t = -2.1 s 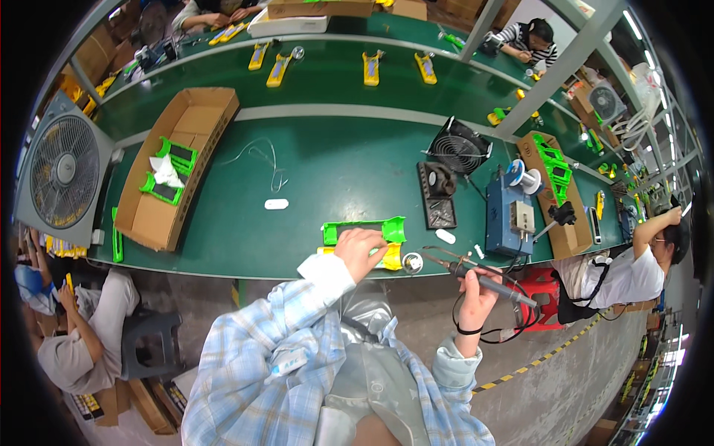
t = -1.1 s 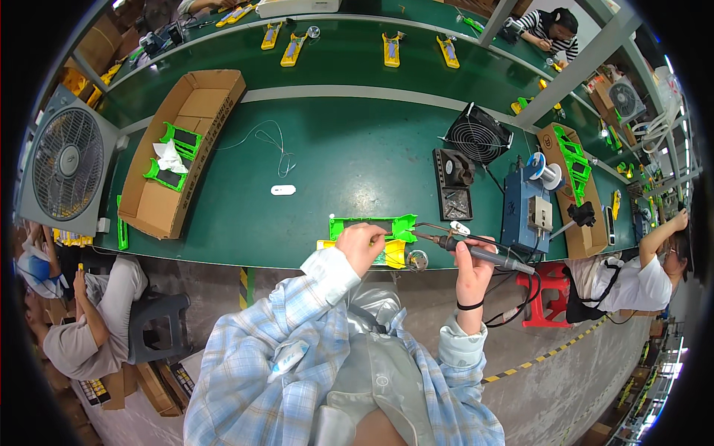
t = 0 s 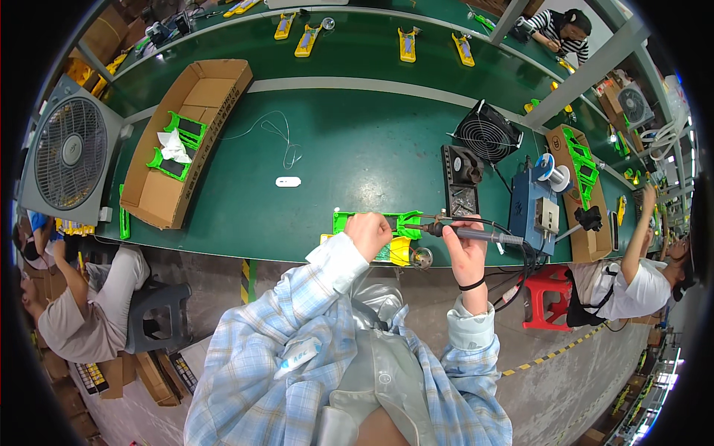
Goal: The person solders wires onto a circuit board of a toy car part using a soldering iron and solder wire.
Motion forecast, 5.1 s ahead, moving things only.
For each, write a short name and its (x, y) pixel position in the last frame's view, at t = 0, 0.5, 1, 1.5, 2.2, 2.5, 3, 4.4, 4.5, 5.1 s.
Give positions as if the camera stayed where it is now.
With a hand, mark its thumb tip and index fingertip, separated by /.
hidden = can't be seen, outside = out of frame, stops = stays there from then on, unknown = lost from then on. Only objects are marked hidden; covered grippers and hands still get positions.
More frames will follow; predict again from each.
grey soldering iron: (469, 233) (465, 230) (461, 228) (455, 226) (457, 220) (457, 218) (460, 221) stops

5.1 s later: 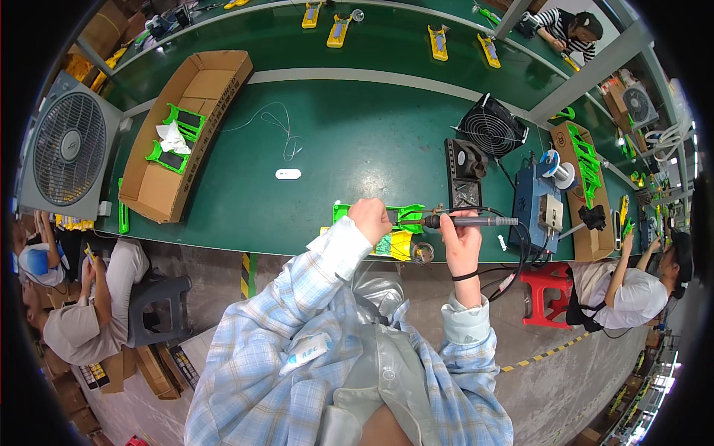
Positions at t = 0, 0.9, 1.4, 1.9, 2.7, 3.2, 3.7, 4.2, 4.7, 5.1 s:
grey soldering iron: (464, 221) (462, 222) (462, 222) (470, 228) (502, 260) (515, 285) (492, 263) (499, 253) (465, 224) (462, 223)
right hand: (442, 217)/(449, 220) (439, 218)/(446, 220) (439, 218)/(446, 220) (446, 222)/(453, 223) (489, 249)/(495, 249) (499, 271)/(504, 272) (472, 254)/(475, 253) (471, 244)/(480, 240) (441, 219)/(449, 216) (439, 219)/(447, 216)

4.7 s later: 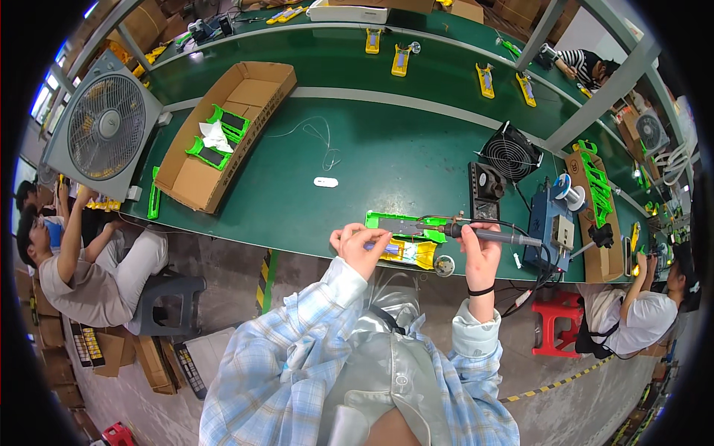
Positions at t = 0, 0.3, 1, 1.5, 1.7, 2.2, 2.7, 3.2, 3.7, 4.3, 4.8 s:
grey soldering iron: (485, 234) (483, 234) (485, 236) (486, 239) (486, 236) (495, 240) (474, 230) (473, 234) (466, 231) stops
left hand: (385, 239)/(383, 235) (383, 240)/(384, 235) (385, 233)/(381, 234) (391, 231)/(387, 231) (388, 232)/(386, 231) (404, 238)/(402, 233) (388, 228)/(388, 234) (384, 224)/(384, 228) (388, 221)/(386, 223) (378, 227)/(378, 229) (381, 223)/(379, 223)
right hand: (465, 229)/(471, 227) (463, 229)/(469, 227) (462, 231)/(468, 230) (462, 232)/(468, 233) (463, 231)/(469, 230) (474, 231)/(479, 231) (452, 225)/(459, 225) (450, 229)/(458, 228) (444, 225)/(450, 226) stops

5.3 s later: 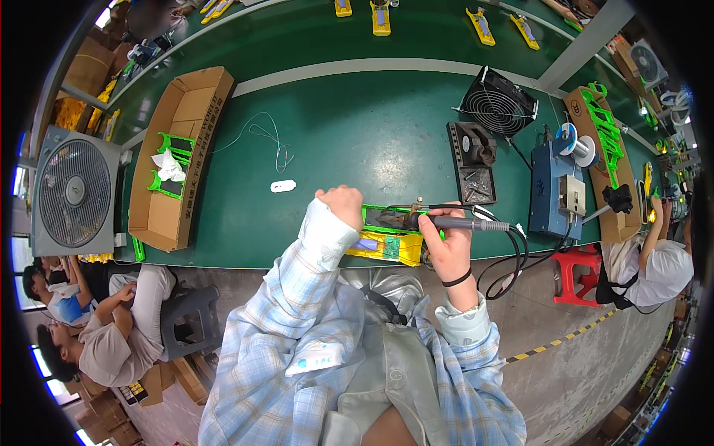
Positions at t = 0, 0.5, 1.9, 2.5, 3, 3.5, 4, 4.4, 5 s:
grey soldering iron: (451, 223) hidden (449, 223) (450, 224) (446, 224) (443, 224) (439, 226) (433, 230) (429, 234)

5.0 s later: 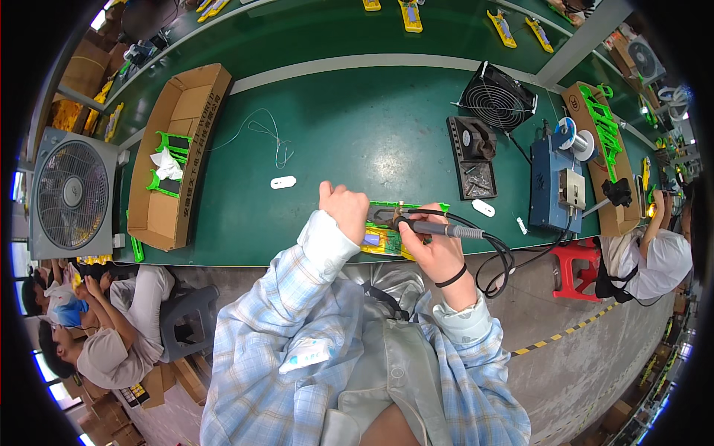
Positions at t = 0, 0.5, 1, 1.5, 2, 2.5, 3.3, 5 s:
grey soldering iron: (431, 227) (456, 229) (440, 226) (436, 225) (436, 215) (460, 226) (505, 264) (441, 221)
right hand: (403, 228)/(412, 222) (421, 222)/(432, 217) (407, 225)/(419, 220) (405, 224)/(416, 219) (406, 216)/(417, 215) (428, 221)/(439, 219) (480, 253)/(491, 246) (410, 218)/(422, 215)

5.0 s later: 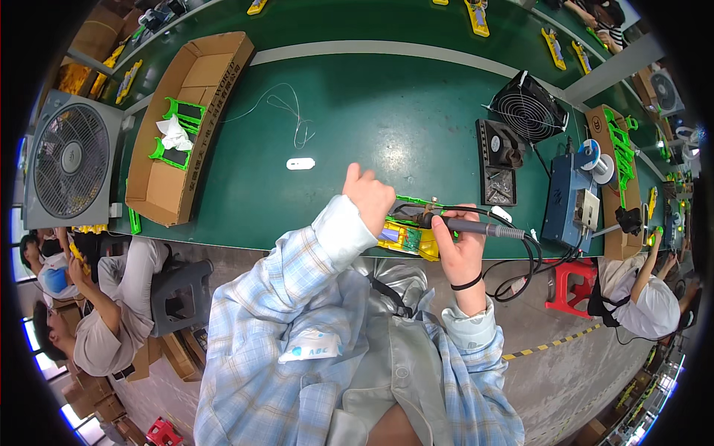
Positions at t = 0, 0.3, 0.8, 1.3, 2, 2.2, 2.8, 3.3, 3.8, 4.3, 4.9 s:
grey soldering iron: (465, 225) (465, 225) (473, 229) (474, 230) (472, 229) (467, 228) (464, 227) (488, 239) (485, 237) (485, 237) (464, 230)
right hand: (435, 219)/(446, 216) (434, 219)/(446, 217) (443, 221)/(453, 219) (446, 223)/(457, 220) (444, 222)/(454, 221) (437, 222)/(448, 219) (435, 220)/(445, 218) (460, 229)/(469, 226) (457, 229)/(465, 229) (459, 228)/(465, 228) (436, 224)/(446, 221)

